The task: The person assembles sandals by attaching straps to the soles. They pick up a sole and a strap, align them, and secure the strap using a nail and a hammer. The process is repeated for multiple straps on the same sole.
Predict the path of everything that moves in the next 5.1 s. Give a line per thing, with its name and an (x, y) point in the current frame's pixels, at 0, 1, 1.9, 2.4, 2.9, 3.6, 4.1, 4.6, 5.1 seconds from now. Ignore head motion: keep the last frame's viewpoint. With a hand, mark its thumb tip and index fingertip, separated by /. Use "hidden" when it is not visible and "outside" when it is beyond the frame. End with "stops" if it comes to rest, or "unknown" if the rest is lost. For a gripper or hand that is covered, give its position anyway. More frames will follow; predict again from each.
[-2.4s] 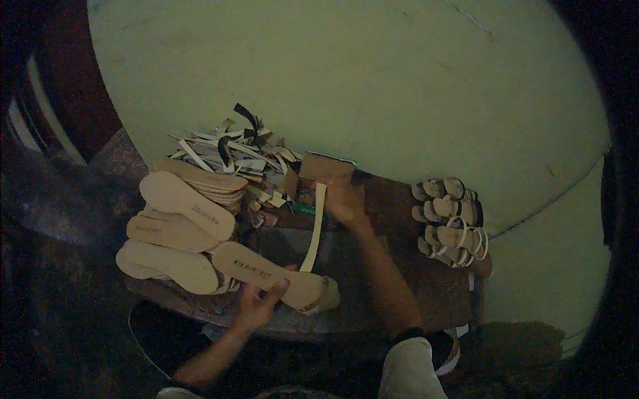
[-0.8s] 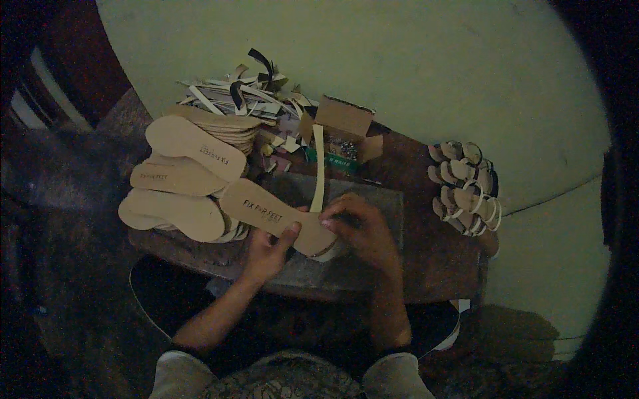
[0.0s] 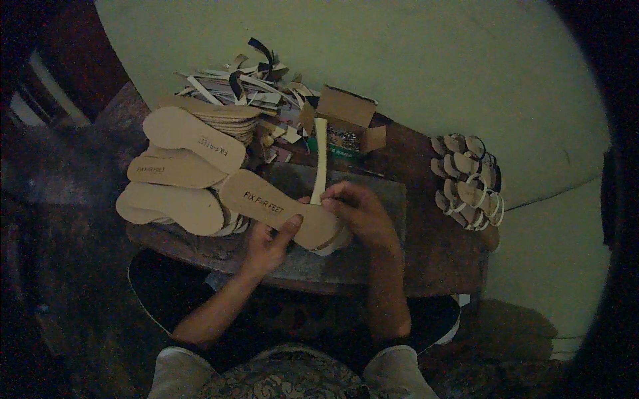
beige sandal strap: (321, 163) (323, 162) (320, 163) (318, 162) (314, 160) (345, 162) (356, 189) (350, 209) (352, 202)
right hand: (327, 205)/(325, 201) (323, 221)/(323, 214) (324, 217)/(325, 211) (324, 216)/(325, 211) (323, 214)/(328, 197) (320, 217)/(329, 199) (318, 218)/(325, 208) stops

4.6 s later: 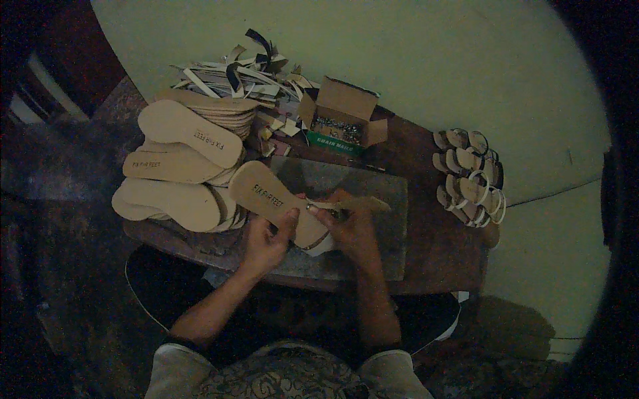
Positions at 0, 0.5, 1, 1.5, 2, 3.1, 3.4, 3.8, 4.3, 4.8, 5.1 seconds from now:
tan sandal sole with toe strap: (282, 205) (281, 204) (283, 204) (282, 205) (281, 203) (285, 202) (288, 202) (296, 203) (285, 193) (296, 191) (318, 199)
beige sandal strap: (350, 204) (352, 197) (352, 200) (352, 198) (344, 156) (358, 172) (344, 149) (367, 159) (329, 219) (322, 187) (341, 184)
small metal chair nail: (309, 206) (308, 205) (308, 206) (307, 205) (312, 203) hidden hidden (323, 200) (311, 183) (299, 166) (318, 171)
left hand: (294, 214)/(299, 202) (294, 213)/(299, 202) (295, 214)/(293, 203) (293, 214)/(297, 205) (298, 214)/(298, 203) (298, 214)/(299, 208) (294, 213)/(293, 210) (298, 212)/(294, 204) (264, 198)/(285, 193) (278, 216)/(290, 207) (255, 209)/(284, 207)
right hand: (316, 211)/(323, 208) (314, 211)/(326, 208) (314, 211)/(328, 209) (312, 210)/(324, 206) (317, 211)/(319, 201) (317, 208)/(319, 200) (324, 204)/(326, 194) (353, 181)/(353, 168) (340, 234)/(338, 214) (329, 216)/(329, 216) (348, 217)/(351, 215)

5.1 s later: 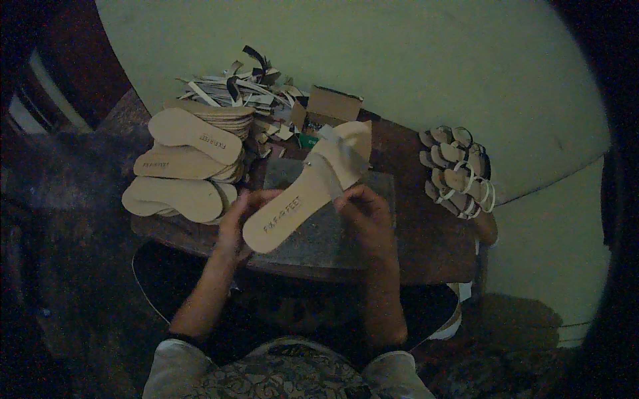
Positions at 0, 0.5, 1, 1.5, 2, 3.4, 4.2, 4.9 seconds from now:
tan sandal sole with toe strap: (309, 189) (307, 191) (316, 190) (311, 197) (296, 215) (292, 224) stops
beige sandal strap: (329, 176) (318, 181) (325, 183) (322, 207) (308, 223) (301, 224) (291, 210) (295, 214)
small metal chair nail: (308, 164) (303, 176) (298, 189) (294, 201) hidden hidden hidden hidden
left hand: (252, 197)/(278, 197) (286, 217)/(288, 210) (298, 228)/(301, 218) (296, 228)/(290, 204) (277, 216)/(264, 190) (290, 218)/(282, 201) (281, 208)/(275, 200) (284, 209)/(280, 200)
right hand: (337, 204)/(339, 203) (338, 206)/(347, 197) (341, 199)/(350, 180) (337, 205)/(346, 186) (322, 215)/(329, 199) (316, 215)/(312, 200) (330, 133)/(330, 129) (325, 133)/(326, 131)

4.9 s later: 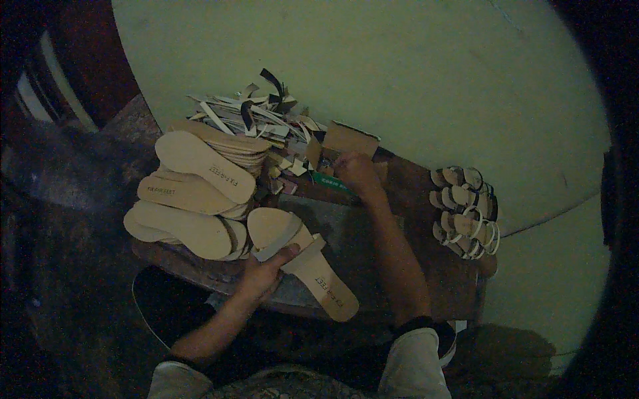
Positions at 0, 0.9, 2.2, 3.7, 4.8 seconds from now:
beige sandal strap: (304, 254) (307, 257) (315, 260) stops
right hand: (338, 167)/(338, 165) (343, 168)/(346, 164) (329, 260)/(327, 250) (323, 253)/(323, 239) (321, 249)/(322, 244)

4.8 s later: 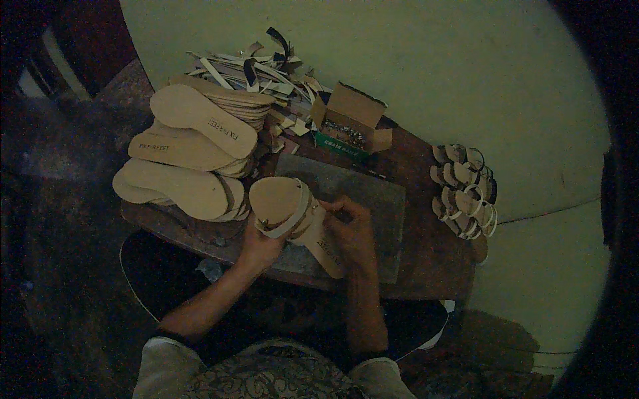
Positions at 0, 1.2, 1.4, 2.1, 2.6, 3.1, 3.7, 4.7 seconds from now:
tan sandal sole with toe strap: (299, 223) (297, 219) (296, 219) (297, 221) (298, 218) (299, 218) (296, 219) (285, 209)
beige sandal strap: (310, 229) (303, 219) (304, 219) (306, 222) (306, 221) (306, 220) (300, 214) (290, 208)
beige sandal strap: hidden hidden hidden hidden hidden (294, 122) (341, 139) (319, 259)
small metal chair nail: (316, 204) (311, 203) (312, 203) (312, 205) (311, 203) (313, 202) (308, 200) (297, 191)
left hand: (296, 223)/(286, 202) (292, 212)/(286, 194) (295, 212)/(285, 196) (295, 216)/(286, 200) (294, 213)/(285, 195) (291, 218)/(283, 206) (284, 216)/(278, 206) (271, 209)/(266, 194)
right hand: (321, 214)/(322, 209) (331, 208)/(328, 193) (338, 177)/(334, 164) (286, 121)/(290, 117) (279, 122)/(285, 114) (297, 130)/(304, 124) (397, 146)/(396, 144) (350, 231)/(358, 211)

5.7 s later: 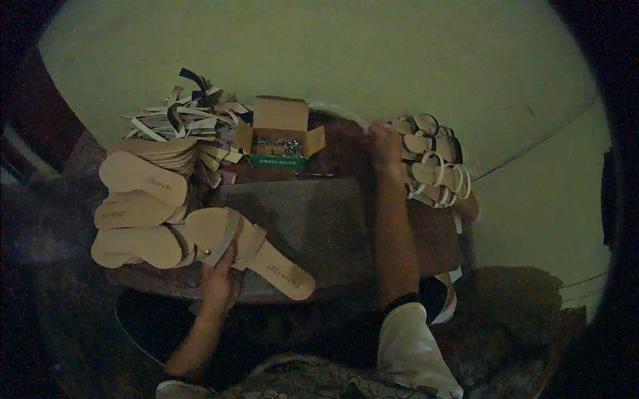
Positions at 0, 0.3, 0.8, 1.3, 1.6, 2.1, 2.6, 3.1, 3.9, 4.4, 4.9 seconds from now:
tan sandal sole with toe strap: (251, 250) (249, 252) (254, 245) (254, 242) (255, 242) (258, 240) (249, 240) (244, 238) (240, 238) (240, 237) (243, 228)
beige sandal strap: (250, 247) (249, 249) (258, 242) (259, 242) (263, 243) (265, 239) (247, 235) (239, 233) (231, 231) (232, 231) (231, 222)
beige sandal strap: (339, 111) (340, 114) (318, 110) (331, 130) stops
beige sandal strap: hidden hidden hidden hidden hidden (235, 159) (303, 208) (296, 206) (329, 204) (320, 209) (323, 203)
left hand: (230, 245)/(226, 232) (228, 249)/(227, 242) (236, 258)/(234, 248) (238, 256)/(237, 244) (234, 249)/(236, 238) (238, 245)/(242, 235) (223, 242)/(226, 228) (215, 237)/(223, 221) (205, 237)/(212, 221) (207, 239)/(215, 223) (260, 260)/(261, 242)
right hand: (371, 131)/(373, 129) (373, 121)/(375, 122) (324, 104)/(328, 104) (223, 165)/(226, 156) (225, 165)/(229, 156) (254, 154)/(250, 150) (342, 232)/(338, 227) (295, 207)/(300, 192) (312, 226)/(308, 220) (296, 252)/(295, 236) (299, 245)/(298, 233)

